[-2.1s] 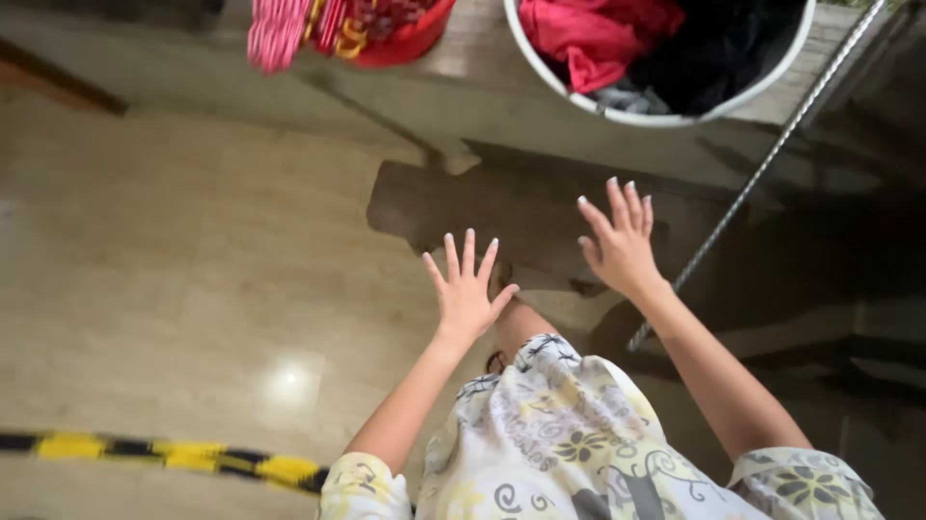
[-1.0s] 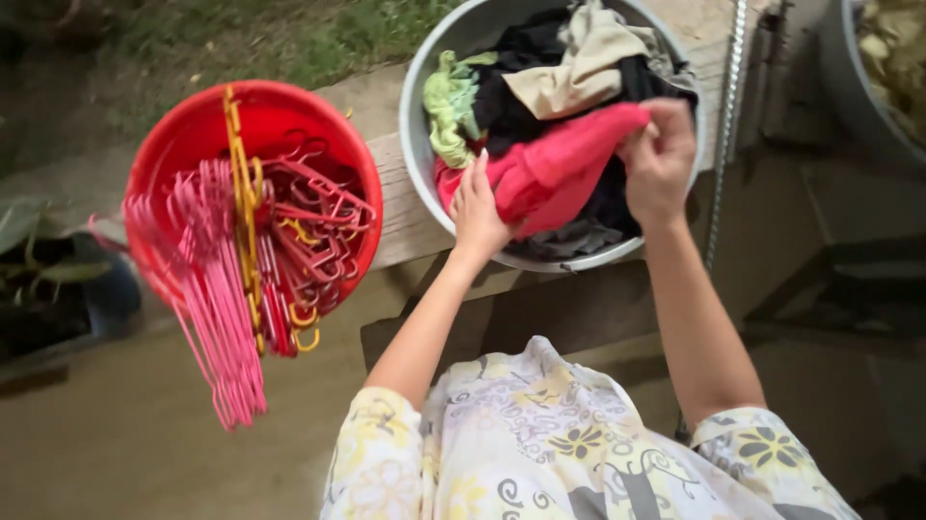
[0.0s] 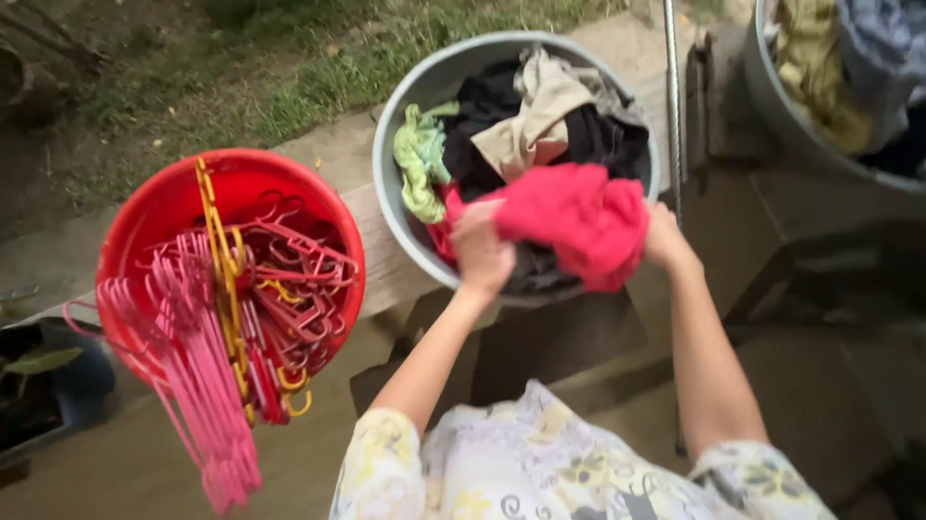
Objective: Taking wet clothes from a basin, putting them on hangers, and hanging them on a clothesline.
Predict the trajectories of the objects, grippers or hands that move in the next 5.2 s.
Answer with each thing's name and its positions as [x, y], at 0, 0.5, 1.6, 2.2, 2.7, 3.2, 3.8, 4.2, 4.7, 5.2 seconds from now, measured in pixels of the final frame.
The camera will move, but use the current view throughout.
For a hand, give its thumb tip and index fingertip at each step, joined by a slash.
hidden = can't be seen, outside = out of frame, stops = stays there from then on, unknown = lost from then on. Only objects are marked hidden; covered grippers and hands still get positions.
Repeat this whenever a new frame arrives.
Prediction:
red T-shirt: [567, 217] [514, 214] [476, 168] [531, 212] [515, 174] [472, 99] [443, 203] stops
pink plastic hanger: hidden hidden hidden hidden hidden hidden hidden [163, 382] [106, 391] [345, 226]
left hand: [502, 239]/[499, 202] [501, 192]/[502, 177] [524, 206]/[502, 194] [472, 205]/[462, 210] [432, 115]/[416, 95] [475, 133]/[433, 102] [226, 363]/[205, 365] [171, 398]/[163, 408] [134, 408]/[146, 397] [349, 353]/[325, 321]
right hand: [622, 232]/[627, 210] [542, 257]/[539, 221] [549, 107]/[547, 109] [607, 183]/[618, 161] [591, 90]/[563, 102] unknown

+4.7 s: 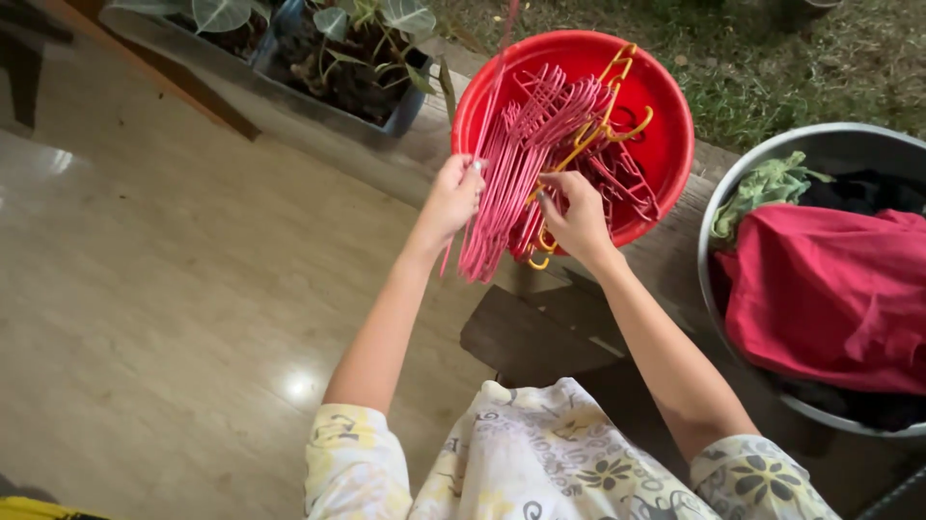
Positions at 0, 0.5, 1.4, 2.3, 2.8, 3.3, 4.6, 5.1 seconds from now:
red T-shirt: [832, 296] [832, 296] [756, 294] [863, 339] [925, 355] outside [908, 345] outside
pink plastic hanger: [482, 137] outside outside outside outside hidden outside outside
left hand: [482, 168]/[491, 169] [754, 348]/[788, 317] [804, 284]/[803, 279] outside [852, 362]/[913, 354] [893, 427]/outside [907, 187]/[902, 172] outside
right hand: [541, 193]/[543, 176] outside outside outside outside unknown

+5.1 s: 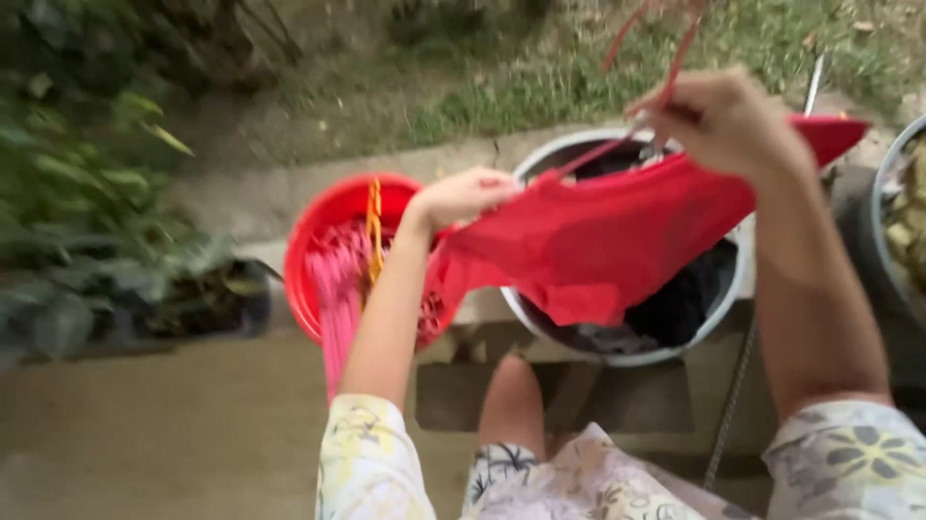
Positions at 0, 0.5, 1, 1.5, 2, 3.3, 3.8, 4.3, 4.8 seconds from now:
red T-shirt: [608, 231] [647, 177] outside outside outside outside outside hidden hidden
pink plastic hanger: [637, 144] [671, 84] outside outside outside outside hidden hidden hidden
left hand: [517, 189]/[518, 202] [533, 169]/[546, 179] outside outside outside outside outside unknown
right hand: [651, 115]/[648, 117] [701, 25]/[689, 16] outside outside outside outside unknown

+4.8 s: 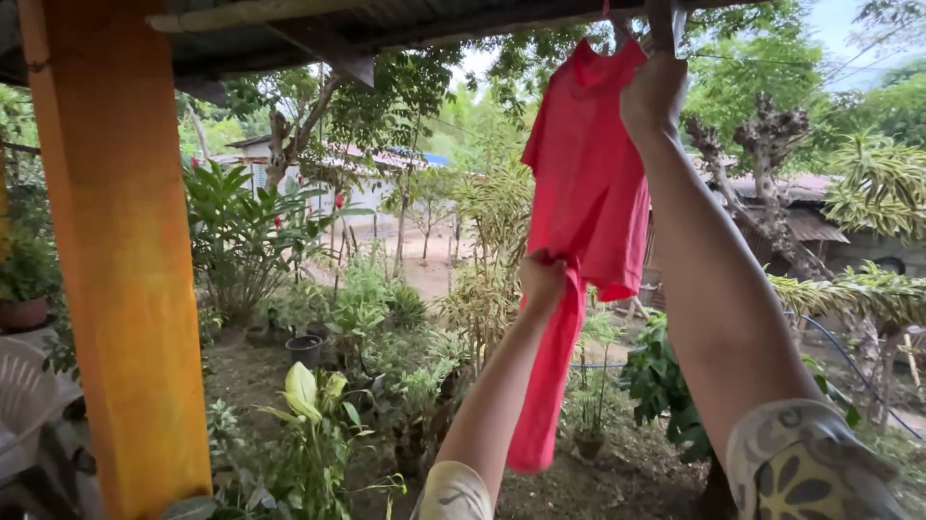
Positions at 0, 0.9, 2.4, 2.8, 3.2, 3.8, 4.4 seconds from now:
red T-shirt: [579, 217] [531, 209] hidden hidden hidden hidden [538, 385]
left hand: [560, 261]/[558, 259] [569, 279]/[557, 270] outside outside outside outside outside
right hand: [647, 68]/[644, 62] [572, 140]/[598, 121] outside outside outside outside outside

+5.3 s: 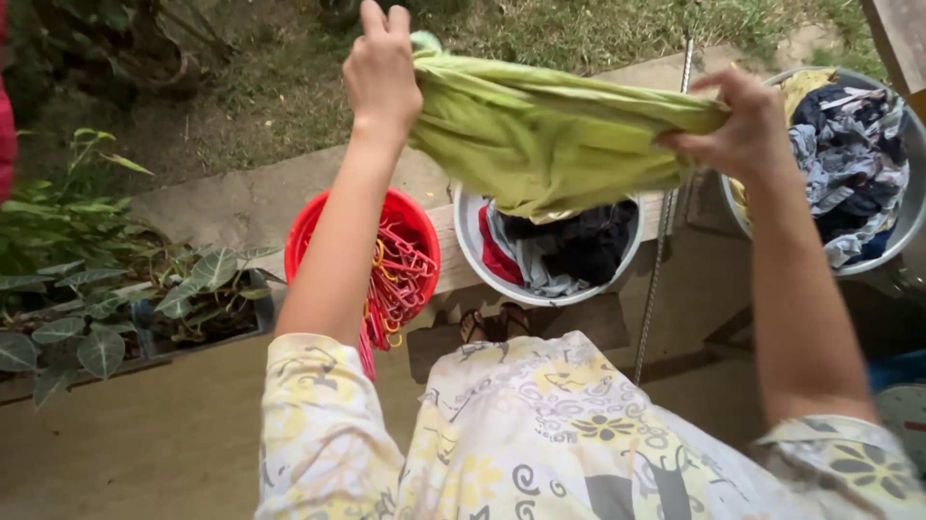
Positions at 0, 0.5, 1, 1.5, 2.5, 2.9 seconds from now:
light green strappy top: [550, 133] [551, 88] [543, 112] [580, 105] [534, 107] [605, 102]
left hand: [394, 66]/[399, 28] [421, 56]/[416, 45] [579, 31]/[587, 12] [510, 178]/[518, 173] [474, 152]/[429, 110] [439, 73]/[435, 109]
right hand: [681, 108]/[705, 77] [715, 49]/[719, 32] [583, 26]/[562, 16] outside unknown

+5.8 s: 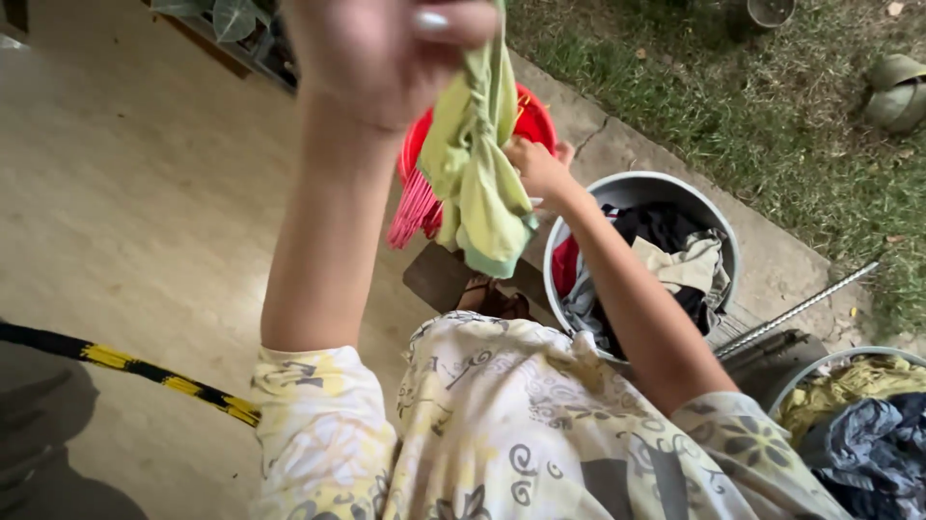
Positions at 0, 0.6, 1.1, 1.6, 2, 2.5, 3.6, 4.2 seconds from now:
light green strappy top: [477, 159] [438, 161] [462, 130] [559, 175] [527, 245] [454, 293] [418, 243] [562, 80]
pink plastic hanger: hidden hidden hidden hidden hidden hidden [507, 125] [871, 50]
left hand: outside/[377, 1] outside/[259, 7] outside [347, 194]/[355, 188] [622, 367]/[548, 221] [404, 343]/[426, 268] [355, 305]/[396, 241] outside
right hand: [502, 175]/[500, 158] [475, 194]/[479, 186] [703, 2]/[690, 24] outside [665, 267]/[621, 244] [511, 212]/[503, 205] [493, 183]/[494, 190] [852, 135]/[862, 96]

